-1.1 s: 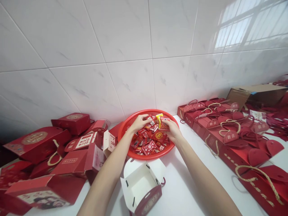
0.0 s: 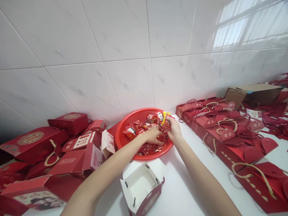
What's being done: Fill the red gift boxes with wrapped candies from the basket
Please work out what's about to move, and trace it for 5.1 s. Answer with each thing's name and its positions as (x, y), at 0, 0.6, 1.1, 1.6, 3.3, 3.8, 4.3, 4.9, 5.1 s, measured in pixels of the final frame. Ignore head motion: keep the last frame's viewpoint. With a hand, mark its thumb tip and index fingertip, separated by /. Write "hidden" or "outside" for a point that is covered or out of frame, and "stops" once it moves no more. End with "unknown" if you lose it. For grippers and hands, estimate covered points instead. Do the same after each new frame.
small red gift box with cord handles: (143, 187) (143, 187) (143, 187) (143, 187) (143, 187) (144, 186) (144, 201) (144, 197) (143, 196)
handful of red and yellow wrapped candies: (165, 120) (164, 119) (164, 120) (164, 119) (158, 121) (140, 157) (134, 197) (136, 197) (134, 200)
left hand: (162, 146)/(164, 140) (156, 142)/(159, 138) (155, 146)/(159, 143) (151, 130)/(154, 129) (143, 153)/(150, 153) (125, 195)/(131, 171) outside/(134, 195) (124, 207)/(133, 190) (122, 206)/(129, 194)
right hand: (166, 118)/(167, 117) (166, 118)/(167, 117) (165, 118)/(167, 118) (165, 118)/(167, 118) (162, 119)/(162, 118) (145, 158)/(141, 155) (141, 185)/(134, 189) (140, 180)/(134, 181) (138, 180)/(130, 184)

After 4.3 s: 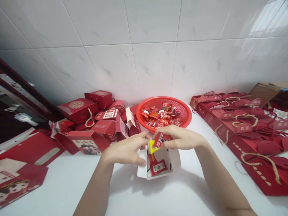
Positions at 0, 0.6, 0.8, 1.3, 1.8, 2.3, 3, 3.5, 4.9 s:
handful of red and yellow wrapped candies: (156, 151) (157, 151) (157, 152) (155, 158) (154, 166) (153, 165) (155, 161) (154, 160) hidden
left hand: (146, 163)/(152, 153) (147, 158)/(152, 150) (146, 157)/(150, 151) (146, 158)/(155, 149) (143, 160)/(156, 147) (143, 161)/(153, 147) (142, 160)/(150, 151) (144, 161)/(156, 149) (158, 151)/(160, 139)
right hand: (162, 145)/(156, 146) (160, 143)/(156, 142) (159, 141)/(154, 142) (159, 153)/(152, 160) (159, 164)/(161, 169) (157, 163)/(157, 167) (158, 151)/(154, 156) (162, 157)/(156, 158) (164, 171)/(164, 147)

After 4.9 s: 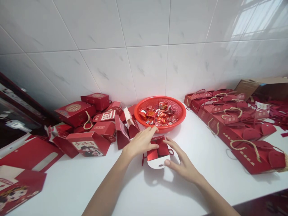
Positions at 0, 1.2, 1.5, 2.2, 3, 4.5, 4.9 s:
small red gift box with cord handles: (158, 153) (161, 150) (162, 150) (167, 148) (167, 147) (173, 147) (173, 147)
left hand: (158, 145)/(158, 134) (160, 149)/(161, 144) (161, 149)/(161, 144) (163, 141)/(162, 136) (147, 134)/(149, 130) (169, 143)/(171, 138) (168, 144)/(171, 138)
right hand: (164, 162)/(162, 141) (173, 141)/(169, 138) (172, 141)/(168, 145) (172, 145)/(169, 143) (172, 144)/(169, 143) (173, 133)/(175, 129) (179, 131)/(176, 130)

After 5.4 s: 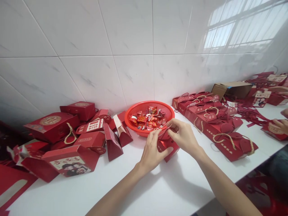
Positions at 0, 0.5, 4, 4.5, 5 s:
small red gift box with cord handles: (168, 147) (186, 145) hidden hidden hidden
left hand: (169, 146)/(165, 133) outside unknown
right hand: (171, 131)/(167, 129) (196, 123)/(193, 122) unknown

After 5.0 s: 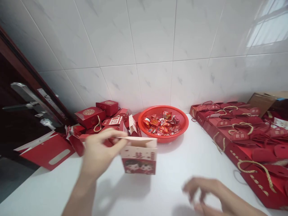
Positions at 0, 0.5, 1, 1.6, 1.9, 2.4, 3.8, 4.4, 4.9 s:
red and cream gift box with cartoon couple: (140, 156) (160, 145) (160, 152) (161, 155) stops
left hand: (132, 138)/(132, 137) (157, 135)/(157, 135) (154, 136)/(156, 139) (155, 132)/(158, 133) (161, 124)/(164, 125) unknown
right hand: (193, 192)/(188, 174) (168, 138)/(166, 138) (164, 139)/(164, 139) (182, 135)/(177, 142) (182, 135)/(179, 144) (180, 135)/(177, 145) (167, 112)/(169, 113) (166, 115)/(167, 117) (165, 116)/(167, 117)

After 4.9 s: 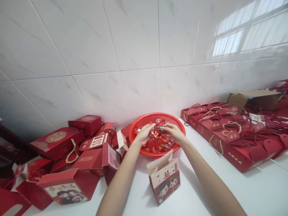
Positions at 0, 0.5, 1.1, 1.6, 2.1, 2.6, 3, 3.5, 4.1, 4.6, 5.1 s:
left hand: (158, 123)/(156, 126) (160, 124)/(160, 127) (159, 130)/(158, 125) (159, 129)/(157, 126) (160, 129)/(160, 128) (148, 136)/(148, 135) (148, 144)/(149, 139) (157, 135)/(159, 123) (161, 127)/(159, 121) (160, 126)/(158, 121) (159, 125)/(157, 121)

